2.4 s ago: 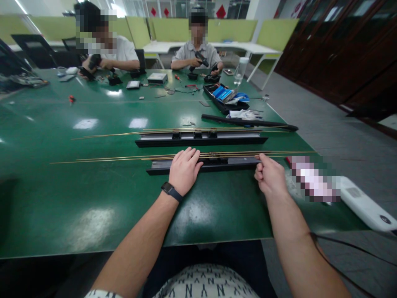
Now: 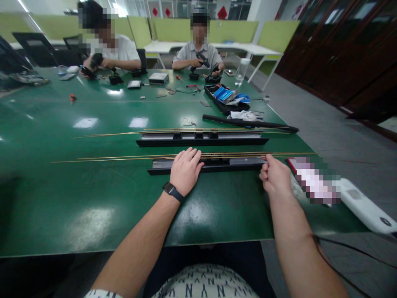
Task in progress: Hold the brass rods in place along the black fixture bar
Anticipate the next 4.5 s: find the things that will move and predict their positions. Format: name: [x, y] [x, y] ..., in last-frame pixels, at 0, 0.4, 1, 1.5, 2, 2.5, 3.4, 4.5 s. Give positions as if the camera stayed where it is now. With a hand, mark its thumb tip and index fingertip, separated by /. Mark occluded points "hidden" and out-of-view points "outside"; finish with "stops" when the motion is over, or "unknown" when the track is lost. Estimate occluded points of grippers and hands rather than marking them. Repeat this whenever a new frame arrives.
left hand: [202, 163]/[203, 152] [202, 163]/[203, 152] [202, 163]/[202, 152] [202, 163]/[202, 152] [202, 163]/[203, 152] [202, 163]/[202, 153] [202, 163]/[203, 153] [142, 179]/[182, 161]
right hand: [266, 153]/[265, 158] [274, 152]/[272, 157] [276, 153]/[274, 157] [257, 153]/[255, 158] [255, 153]/[254, 158] [253, 153]/[250, 159] [250, 154]/[246, 159] [285, 192]/[254, 186]

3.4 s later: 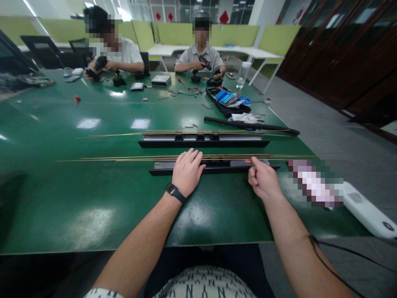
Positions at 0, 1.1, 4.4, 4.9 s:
left hand: [203, 165]/[204, 154] [145, 180]/[184, 162] unknown
right hand: [251, 156]/[247, 161] [286, 194]/[254, 187] unknown

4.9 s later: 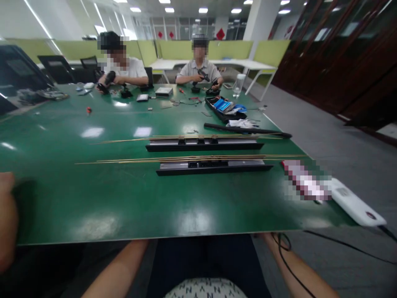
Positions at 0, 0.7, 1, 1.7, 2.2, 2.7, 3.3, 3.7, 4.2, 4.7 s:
thin brass rod: [200, 161] [200, 161] [200, 161] [200, 161] [199, 163] [198, 160] [198, 162] [198, 163] [198, 167] [199, 169]

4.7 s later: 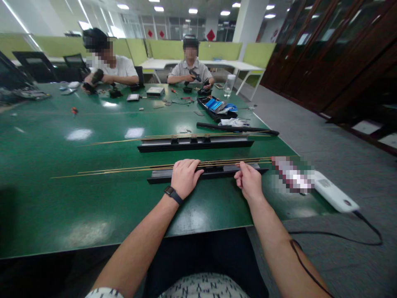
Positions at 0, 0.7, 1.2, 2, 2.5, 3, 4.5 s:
right hand: [241, 160]/[237, 165] [242, 162]/[238, 167] [249, 162]/[246, 166] [241, 163]/[237, 167] stops

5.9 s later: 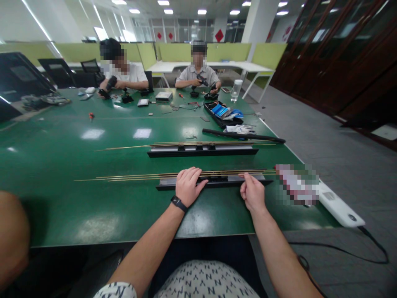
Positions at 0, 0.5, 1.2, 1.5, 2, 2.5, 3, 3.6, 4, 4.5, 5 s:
left hand: [206, 180]/[203, 171] [206, 180]/[203, 171] [206, 181]/[203, 171] [206, 180]/[203, 171] [205, 181]/[204, 171] [205, 180]/[203, 170] [205, 181]/[203, 171] [208, 182]/[203, 170] [208, 177]/[203, 166] [208, 174]/[203, 164] [207, 174]/[203, 162]
right hand: [245, 172]/[239, 175] [245, 173]/[239, 175] [245, 172]/[240, 177] [245, 172]/[240, 177] [246, 174]/[240, 178] [247, 174]/[240, 180] [247, 174]/[240, 177] [247, 172]/[240, 176] [244, 166]/[239, 171] stops

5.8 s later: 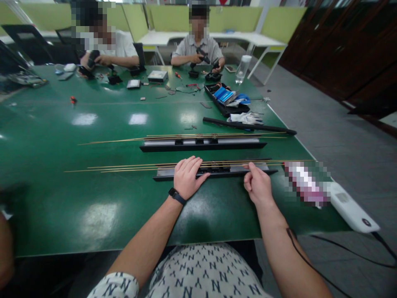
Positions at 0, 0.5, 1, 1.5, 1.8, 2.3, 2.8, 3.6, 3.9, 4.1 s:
right hand: [250, 162]/[244, 166] [248, 162]/[243, 166] [249, 162]/[245, 166] [256, 162]/[251, 166] [260, 162]/[254, 166] [247, 163]/[242, 167] [257, 162]/[254, 168] [247, 163]/[243, 167] stops

